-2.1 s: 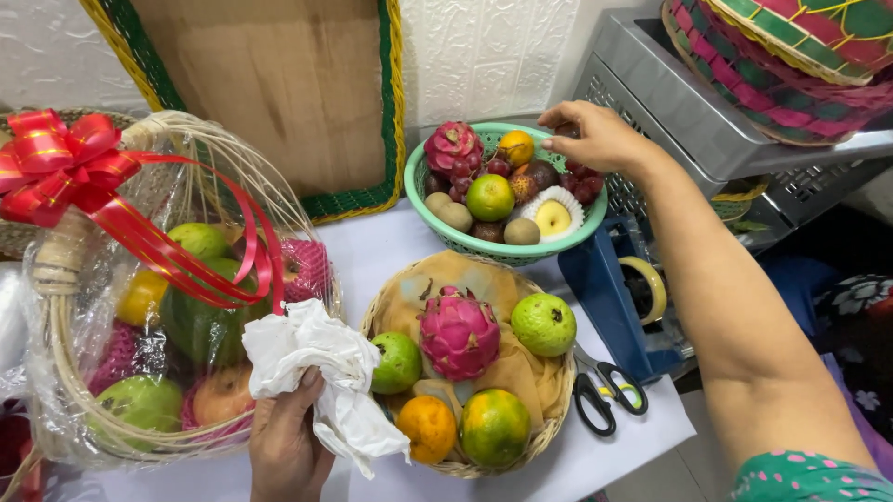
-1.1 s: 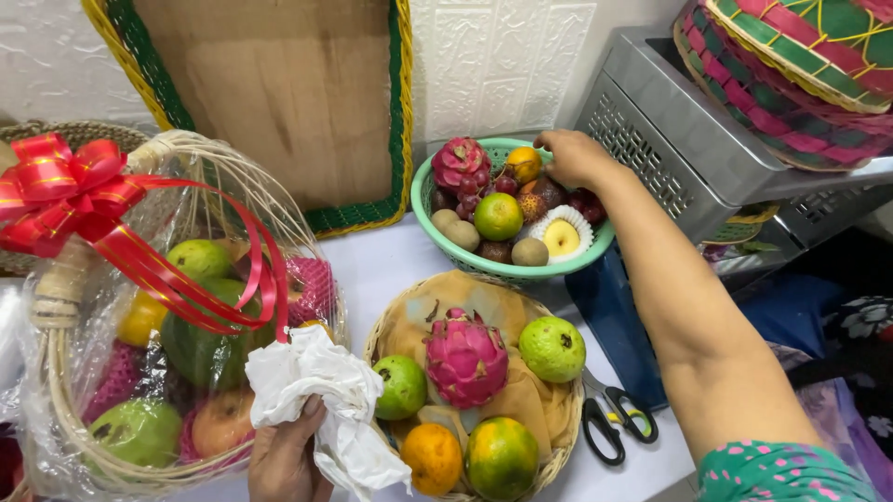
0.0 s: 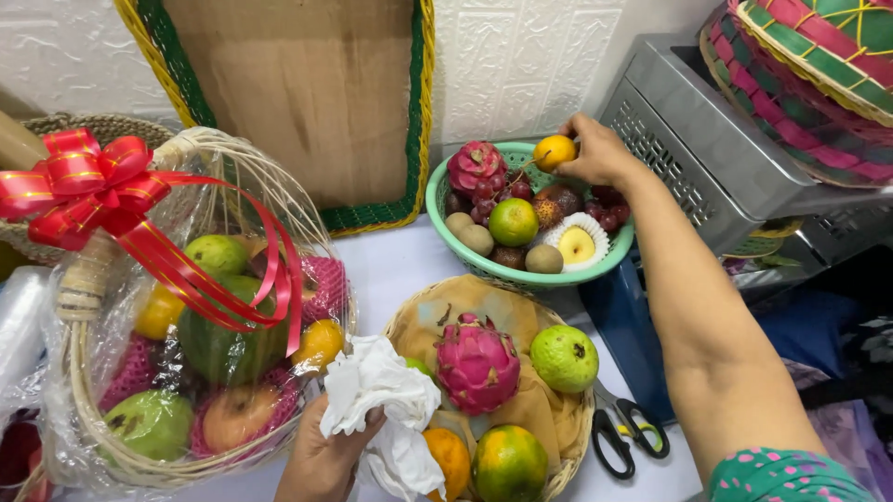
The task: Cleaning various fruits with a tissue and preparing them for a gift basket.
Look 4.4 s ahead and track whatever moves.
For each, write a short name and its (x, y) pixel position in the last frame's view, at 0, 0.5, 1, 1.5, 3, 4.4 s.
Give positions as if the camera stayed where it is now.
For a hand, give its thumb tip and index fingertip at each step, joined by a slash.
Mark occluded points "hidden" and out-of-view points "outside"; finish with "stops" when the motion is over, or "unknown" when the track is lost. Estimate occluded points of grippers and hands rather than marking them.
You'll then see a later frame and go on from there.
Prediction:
white tissue: (384, 404) (387, 393) (387, 374) (403, 369) (411, 474) (410, 483)
yellow-orange citrus fruit: (554, 152) (582, 175) (581, 261) (593, 400) outside outside
left hand: (382, 413)/(385, 381) (384, 382)/(385, 348) (382, 362)/(379, 332) (397, 356)/(401, 328) (402, 475)/(428, 459) (400, 484)/(428, 472)
right hand: (558, 173)/(564, 136) (588, 199)/(578, 151) (583, 271)/(575, 211) (598, 416)/(560, 351) outside/(509, 481) outside/(491, 476)

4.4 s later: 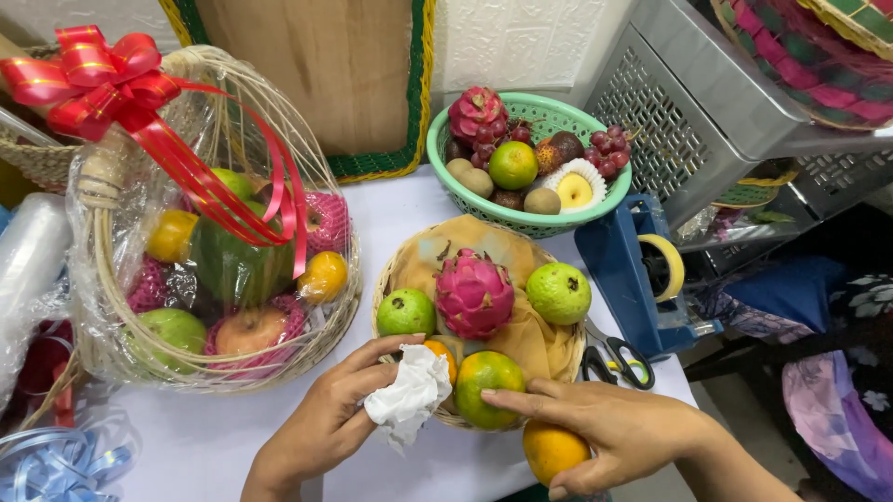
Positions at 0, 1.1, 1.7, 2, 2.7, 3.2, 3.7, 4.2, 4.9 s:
white tissue: (409, 392) (433, 261) (447, 219) (471, 231) (468, 227) (459, 232) (448, 169) (501, 203) (473, 181)
yellow-orange citrus fruit: (555, 449) (512, 288) (485, 224) (454, 217) (454, 207) (456, 216) (491, 191) (466, 195) (448, 206)
left hand: (400, 391)/(425, 384) (440, 248)/(441, 248) (450, 214)/(473, 179) (457, 221)/(450, 176) (451, 192)/(415, 163) (484, 206)/(443, 163) (470, 214)/(452, 197) (441, 204)/(454, 190) (429, 200)/(429, 168)
right hand: (550, 493)/(485, 392) (528, 342)/(494, 237) (478, 278)/(490, 160) (518, 228)/(499, 153) (491, 199)/(477, 163) (465, 256)/(448, 177) (506, 222)/(488, 151) (509, 183)/(498, 141) (500, 219)/(466, 202)

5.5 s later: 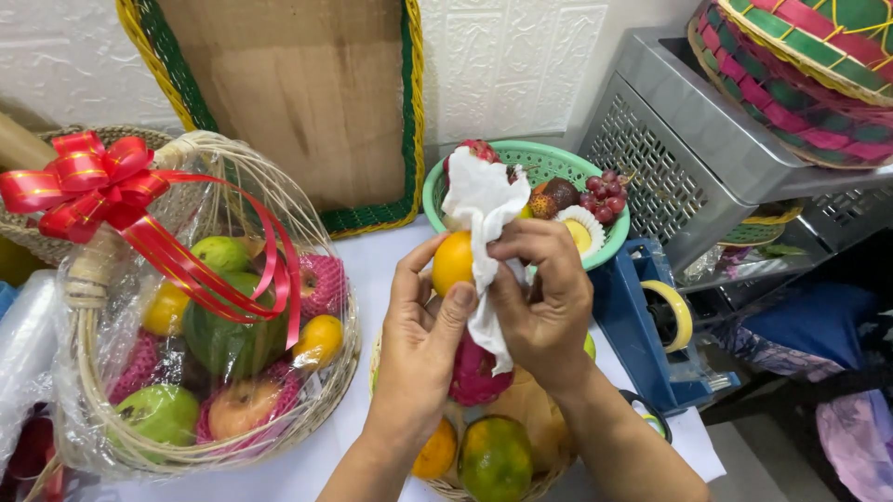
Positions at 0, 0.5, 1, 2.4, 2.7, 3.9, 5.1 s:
white tissue: (486, 230) (466, 254) (492, 242) (547, 242) (461, 272) (479, 271) (485, 270)
yellow-orange citrus fruit: (459, 265) (453, 282) (497, 292) (481, 284) (453, 279) stops
left hand: (466, 289)/(449, 240) (447, 281)/(450, 262) (499, 310)/(492, 256) (468, 296)/(460, 250) (466, 292)/(448, 251) (476, 301)/(457, 257) (465, 302)/(445, 260)
right hand: (495, 263)/(498, 252) (477, 271)/(467, 251) (512, 238)/(509, 232) (540, 230)/(506, 227) (494, 270)/(466, 238) (491, 282)/(467, 223) (477, 275)/(472, 223)

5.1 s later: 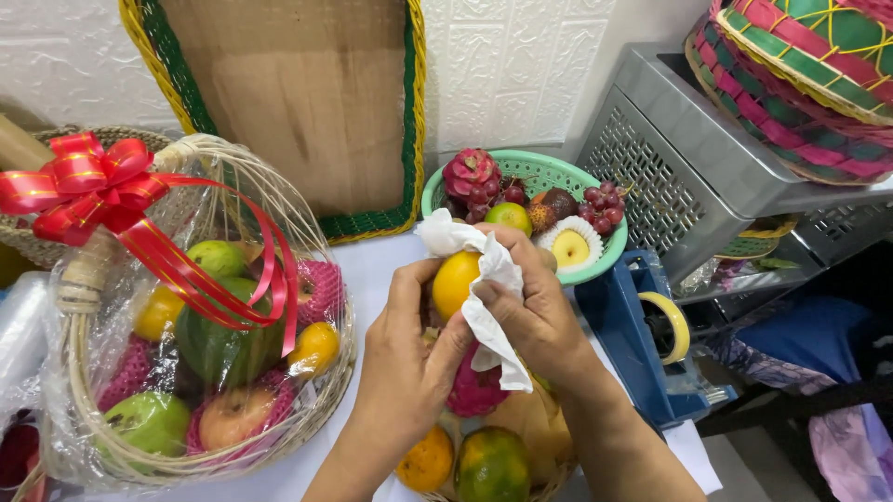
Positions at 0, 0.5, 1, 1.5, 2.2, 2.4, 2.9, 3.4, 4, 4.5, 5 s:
white tissue: (488, 279) (498, 263) (492, 265) (492, 258) (493, 234) (476, 254) (474, 269) (504, 256) (483, 239) (493, 267) (493, 240)
yellow-orange citrus fruit: (462, 286) (480, 300) (465, 290) (468, 292) (481, 289) (455, 282) (462, 278) (493, 301) (461, 278) (469, 284) (490, 290)
left hand: (469, 312)/(448, 268) (489, 331)/(475, 274) (450, 291)/(446, 278) (469, 322)/(466, 265) (457, 292)/(471, 254) (441, 282)/(438, 259) (453, 311)/(451, 250) (493, 320)/(488, 262) (456, 289)/(435, 259) (447, 330)/(460, 257) (471, 300)/(468, 263)
right hand: (480, 284)/(476, 231) (501, 238)/(479, 230) (518, 255)/(505, 271) (502, 248)/(492, 232) (512, 224)/(478, 220) (489, 254)/(467, 243) (482, 259)/(471, 225) (502, 236)/(473, 227) (506, 235)/(467, 237) (501, 246)/(484, 223) (502, 231)/(464, 229)

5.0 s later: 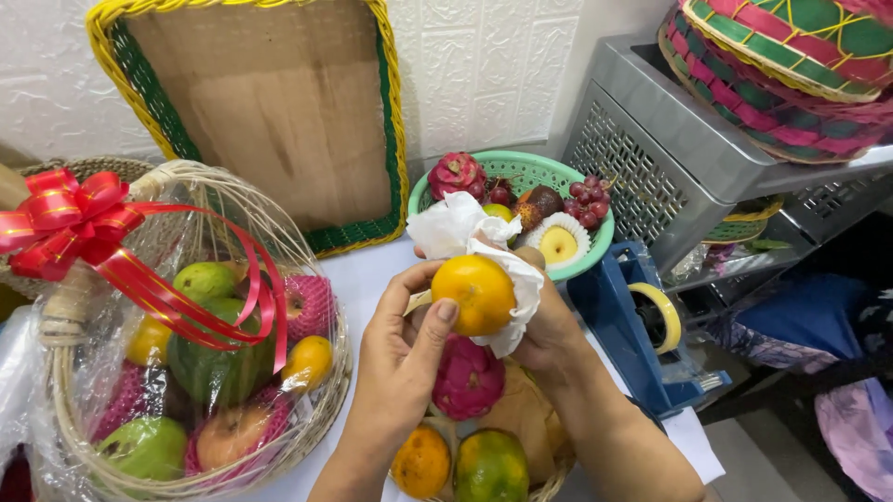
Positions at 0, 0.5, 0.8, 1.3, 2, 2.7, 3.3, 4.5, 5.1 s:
white tissue: (474, 244) (472, 262) (486, 240) (506, 236) (469, 232) (451, 264) (461, 235) (469, 262) (495, 232)
yellow-orange citrus fruit: (472, 294) (445, 283) (477, 293) (460, 282) (437, 278) (439, 285) (445, 276) (471, 300) (462, 297)
left hand: (452, 305)/(449, 269) (447, 307)/(427, 260) (475, 317)/(456, 266) (435, 291)/(438, 267) (434, 293)/(421, 264) (444, 297)/(424, 263) (432, 290)/(428, 261) (479, 329)/(460, 262) (465, 319)/(446, 267)
right hand: (481, 235)/(446, 236) (473, 260)/(461, 233) (488, 229)/(471, 219) (500, 201)/(469, 223) (482, 248)/(496, 192) (465, 258)/(441, 244) (486, 239)/(484, 222) (477, 244)/(463, 234) (506, 211)/(478, 206)

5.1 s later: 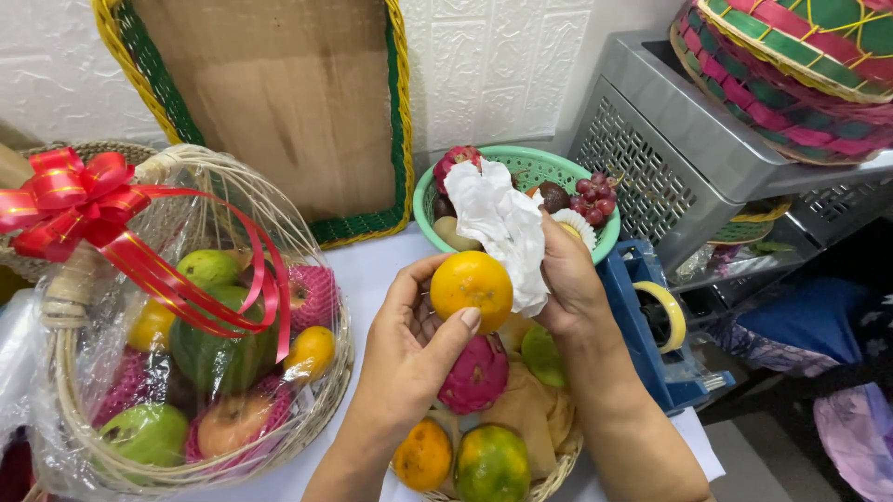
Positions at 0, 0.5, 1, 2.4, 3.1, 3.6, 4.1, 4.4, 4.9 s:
white tissue: (502, 226) (500, 204) (465, 246) (414, 237) (460, 247) (464, 297) (526, 215) (485, 212) (454, 243)
yellow-orange citrus fruit: (470, 290) (474, 293) (449, 277) (422, 286) (440, 262) (430, 253) (402, 247) (444, 261) (429, 263)
left hand: (473, 312)/(454, 259) (478, 313)/(458, 263) (448, 288)/(428, 247) (433, 278)/(433, 248) (424, 277)/(428, 242) (434, 284)/(395, 224) (379, 265)/(389, 234) (410, 274)/(444, 251) (421, 281)/(409, 229)
right hand: (514, 205)/(486, 199) (516, 219)/(529, 183) (535, 227)/(476, 240) (445, 286)/(415, 260) (479, 239)/(453, 215) (477, 249)/(448, 230) (563, 226)/(575, 180) (505, 251)/(510, 201) (470, 269)/(461, 225)

